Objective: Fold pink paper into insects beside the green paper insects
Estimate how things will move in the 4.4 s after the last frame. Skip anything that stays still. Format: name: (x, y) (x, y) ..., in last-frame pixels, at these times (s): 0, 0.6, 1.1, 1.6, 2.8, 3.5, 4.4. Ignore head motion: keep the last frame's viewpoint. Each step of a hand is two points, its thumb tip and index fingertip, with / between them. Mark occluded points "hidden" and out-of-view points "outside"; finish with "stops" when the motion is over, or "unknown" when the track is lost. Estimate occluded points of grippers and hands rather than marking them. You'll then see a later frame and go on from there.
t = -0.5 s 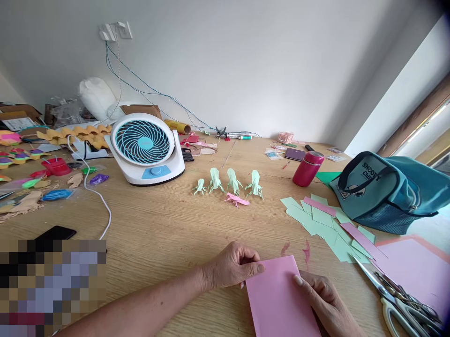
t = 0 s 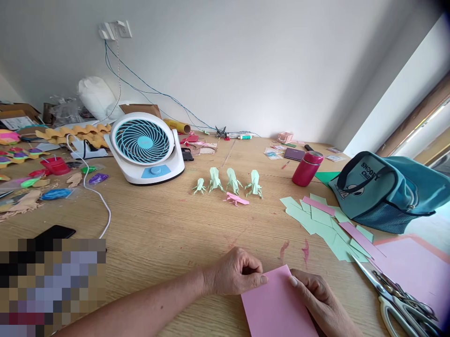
folded pink paper sheet: (277, 305) (267, 319) (264, 323) (269, 316) (270, 304) (270, 292) (272, 275)
left hand: (269, 285)/(249, 285) (272, 294)/(251, 294) (271, 297)/(250, 295) (269, 294)/(254, 297) (259, 268)/(250, 277) (253, 249)/(240, 258) (252, 237)/(244, 248)
right hand: (287, 280)/(292, 306) (271, 284)/(283, 308) (267, 288)/(282, 310) (276, 280)/(292, 305) (290, 271)/(292, 292) (287, 275)/(290, 300) (290, 271)/(283, 284)

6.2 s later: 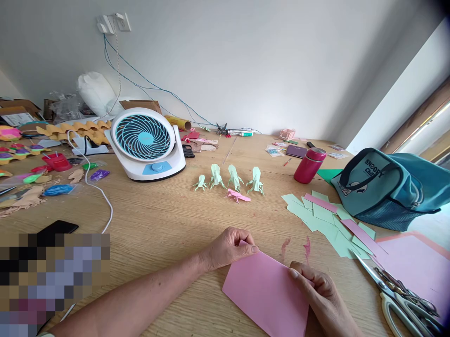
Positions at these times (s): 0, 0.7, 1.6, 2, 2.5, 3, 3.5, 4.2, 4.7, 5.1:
folded pink paper sheet: (267, 292) (264, 309) (273, 309) (277, 296) (282, 289) (278, 278) (281, 275) (277, 244) (286, 238) (288, 242)
left hand: (259, 250)/(249, 257) (265, 282)/(258, 286) (267, 282)/(260, 287) (258, 257)/(251, 263) (254, 246)/(247, 254) (250, 238)/(242, 247) (253, 235)/(245, 247) (254, 236)/(242, 246) (260, 256)/(248, 264) (261, 256)/(249, 264)
right hand: (290, 270)/(298, 297) (278, 283)/(288, 302) (282, 279)/(292, 299) (293, 268)/(298, 287) (298, 262)/(302, 274) (308, 256)/(301, 255) (312, 254)/(301, 256) (294, 267)/(302, 288) (299, 260)/(298, 282) (291, 268)/(301, 286)

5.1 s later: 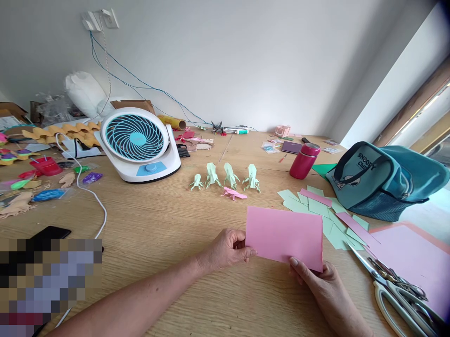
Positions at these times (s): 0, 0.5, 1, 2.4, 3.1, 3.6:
folded pink paper sheet: (284, 237) (277, 228) (279, 233) (273, 256) (271, 263) (274, 252)
left hand: (258, 252)/(246, 261) (254, 246)/(243, 253) (252, 236)/(241, 241) (256, 248)/(251, 250) (261, 259)/(258, 259) (266, 267)/(257, 266)
right hand: (287, 262)/(297, 280) (305, 248)/(303, 263) (287, 265)/(292, 284) (292, 259)/(288, 269) (288, 263)/(283, 277) (291, 258)/(295, 282)

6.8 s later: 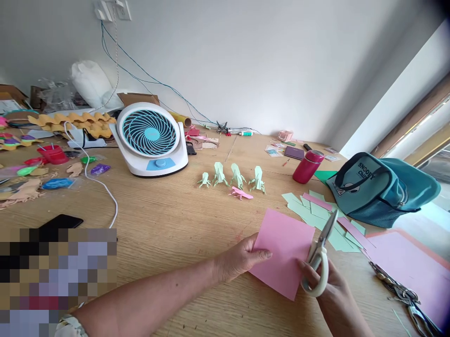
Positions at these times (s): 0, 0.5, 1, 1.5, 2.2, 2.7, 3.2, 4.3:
folded pink paper sheet: (281, 253) (282, 257) (281, 260) (283, 257) (278, 241) (246, 206) (246, 206) (251, 209)
large white-handled scissors: (319, 251) (323, 259) (322, 261) (323, 261) (327, 258) (301, 268) (298, 274) (300, 269)
left hand: (278, 256)/(284, 246) (278, 262)/(285, 256) (282, 268)/(289, 258) (286, 265)/(292, 252) (272, 245)/(278, 235) (245, 207)/(246, 204) (244, 208)/(244, 206) (255, 215)/(254, 208)
right hand: (299, 260)/(300, 256) (297, 266)/(303, 262) (299, 268)/(303, 256) (299, 271)/(303, 257) (314, 270)/(303, 267) (308, 286)/(283, 281) (306, 289)/(285, 299) (308, 281)/(285, 292)

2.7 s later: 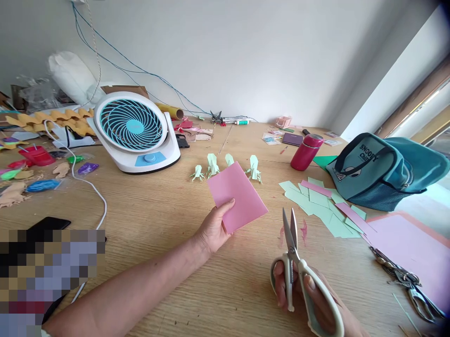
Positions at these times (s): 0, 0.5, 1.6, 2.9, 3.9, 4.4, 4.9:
folded pink paper sheet: (238, 198) (238, 198) (243, 201) (240, 199) (244, 206) stops
left hand: (236, 199)/(238, 195) (236, 199)/(237, 198) (246, 207)/(246, 199) (245, 207)/(246, 198) (248, 213)/(249, 208) stops
right hand: (303, 277)/(277, 272) (300, 280)/(279, 290) (302, 272)/(279, 283) (296, 268)/(283, 285) (298, 268)/(279, 282) (300, 271)/(282, 285) (299, 270)/(282, 286)

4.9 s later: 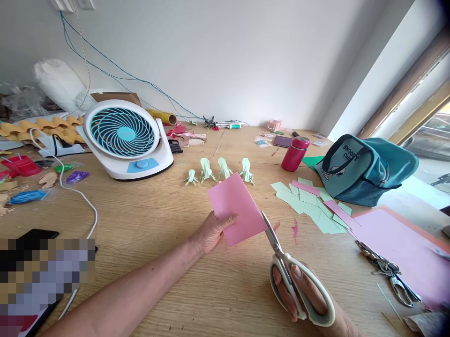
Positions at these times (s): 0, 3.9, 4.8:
folded pink paper sheet: (236, 208) (244, 218) (242, 217)
right hand: (289, 266)/(274, 283) (294, 261)/(274, 280) (294, 258)/(276, 282)

